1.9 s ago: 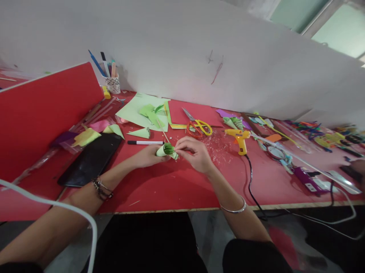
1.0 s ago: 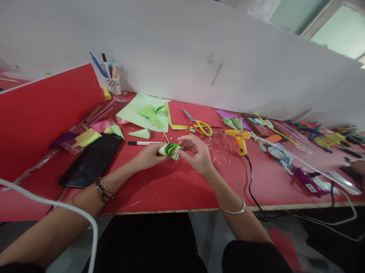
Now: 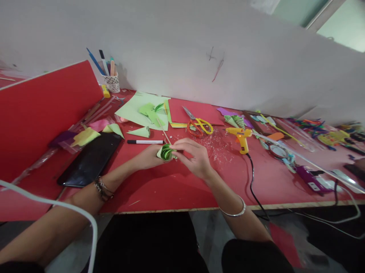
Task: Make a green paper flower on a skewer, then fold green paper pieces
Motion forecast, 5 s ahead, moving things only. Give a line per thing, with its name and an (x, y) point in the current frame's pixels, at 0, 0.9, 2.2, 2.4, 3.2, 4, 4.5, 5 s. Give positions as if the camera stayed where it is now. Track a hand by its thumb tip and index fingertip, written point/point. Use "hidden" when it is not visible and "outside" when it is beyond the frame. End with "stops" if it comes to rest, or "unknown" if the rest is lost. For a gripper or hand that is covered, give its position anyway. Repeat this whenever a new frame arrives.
left hand: (170, 159)/(169, 160) (171, 164)/(172, 162) (169, 162)/(171, 158) (170, 161)/(170, 159) (173, 156)/(170, 153) (171, 164)/(174, 152) (170, 159)/(172, 150) (170, 153)/(173, 140)
right hand: (175, 153)/(169, 150) (178, 151)/(172, 144) (175, 155)/(171, 157) (175, 156)/(171, 157) (177, 152)/(175, 152) (175, 154)/(170, 155) (178, 155)/(170, 157) (178, 148)/(174, 145)

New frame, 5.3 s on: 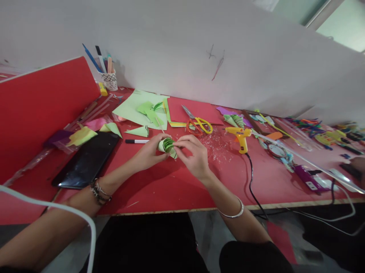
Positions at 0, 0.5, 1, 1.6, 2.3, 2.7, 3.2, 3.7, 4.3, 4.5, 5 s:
left hand: (169, 153)/(172, 139) (167, 153)/(169, 143) (168, 153)/(169, 145) (167, 160)/(170, 158) (169, 158)/(170, 154) (168, 156)/(169, 153) (168, 154)/(169, 148) (169, 157)/(173, 148) (170, 158)/(173, 153) (169, 157)/(171, 153) (165, 154)/(166, 153)
right hand: (178, 148)/(172, 146) (174, 151)/(168, 150) (172, 153)/(166, 154) (176, 151)/(171, 150) (176, 151)/(172, 141) (177, 148)/(173, 147) (178, 145)/(176, 146) (178, 144)/(176, 146) (177, 147)/(174, 143) (177, 149)/(171, 146) (179, 149)/(175, 145)

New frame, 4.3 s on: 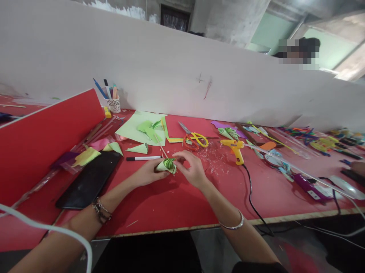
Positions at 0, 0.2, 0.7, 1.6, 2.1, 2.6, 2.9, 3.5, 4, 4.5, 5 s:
left hand: (169, 173)/(172, 168) (168, 172)/(170, 168) (165, 169)/(166, 168) (165, 172)/(168, 169) (165, 171)/(168, 161) (164, 171)/(170, 156) (166, 166)/(170, 156) (168, 171)/(170, 162) (166, 169)/(169, 162) (166, 168)/(168, 162) (165, 173)/(167, 170)
right hand: (175, 162)/(172, 158) (175, 164)/(169, 162) (177, 164)/(173, 160) (175, 163)/(175, 166) (175, 164)/(175, 168) (175, 165)/(176, 169) (179, 161)/(179, 166) (178, 163)/(180, 168) (176, 166)/(179, 170) (178, 164)/(179, 170) (174, 166)/(176, 171)

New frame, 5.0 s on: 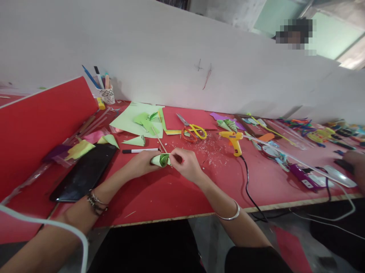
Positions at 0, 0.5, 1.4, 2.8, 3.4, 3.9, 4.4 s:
nested green paper cone flower: (161, 160) (160, 160) (162, 161) (163, 159) (170, 153) stops
left hand: (162, 165)/(165, 162) (162, 164)/(161, 164) (157, 162)/(159, 158) (166, 168)/(169, 162) (164, 160)/(166, 147) (164, 154)/(163, 152) (161, 151)/(163, 150)
right hand: (171, 158)/(173, 163) (170, 157)/(172, 163) (170, 157)/(173, 163) (159, 174)/(158, 153) (167, 159)/(170, 149) (168, 160)/(165, 149) (169, 160)/(163, 152)

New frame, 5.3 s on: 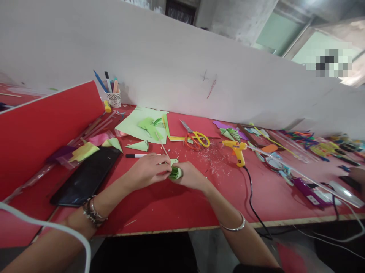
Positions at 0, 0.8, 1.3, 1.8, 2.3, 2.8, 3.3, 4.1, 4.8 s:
nested green paper cone flower: (176, 172) (176, 171) (177, 169) (176, 170) (176, 172) (175, 173) (177, 166) (174, 169) (162, 159)
left hand: (169, 172)/(169, 173) (171, 170)/(172, 170) (173, 167)/(171, 171) (172, 167)/(171, 170) (171, 168)/(174, 165) (171, 169)/(174, 169) (179, 179)/(180, 156) (177, 174)/(180, 165) (172, 164)/(164, 172)
right hand: (171, 178)/(173, 178) (172, 175)/(173, 174) (172, 173)/(174, 173) (172, 174)/(174, 172) (171, 176)/(169, 173) (172, 176)/(167, 172) (169, 174)/(169, 171) (169, 175)/(167, 174) (176, 163)/(171, 159)

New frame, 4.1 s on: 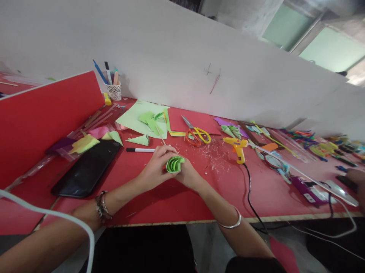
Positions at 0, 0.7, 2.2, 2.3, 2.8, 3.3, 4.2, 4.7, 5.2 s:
nested green paper cone flower: (175, 165) (162, 154) (163, 158) (163, 158) (165, 159) (165, 165) (164, 167) (164, 168) (162, 171)
left hand: (178, 169)/(181, 161) (172, 159)/(164, 167) (166, 164)/(166, 162) (166, 164)/(165, 161) (158, 161)/(161, 158) (164, 168)/(163, 164) (166, 173)/(167, 169) (170, 179)/(170, 168) (165, 184)/(169, 178)
right hand: (169, 170)/(167, 169) (176, 158)/(172, 154) (172, 155)/(169, 154) (170, 155)/(167, 155) (168, 157)/(168, 157) (169, 164)/(168, 163) (167, 164)/(166, 166) (168, 164)/(167, 169) (170, 167)/(163, 171)

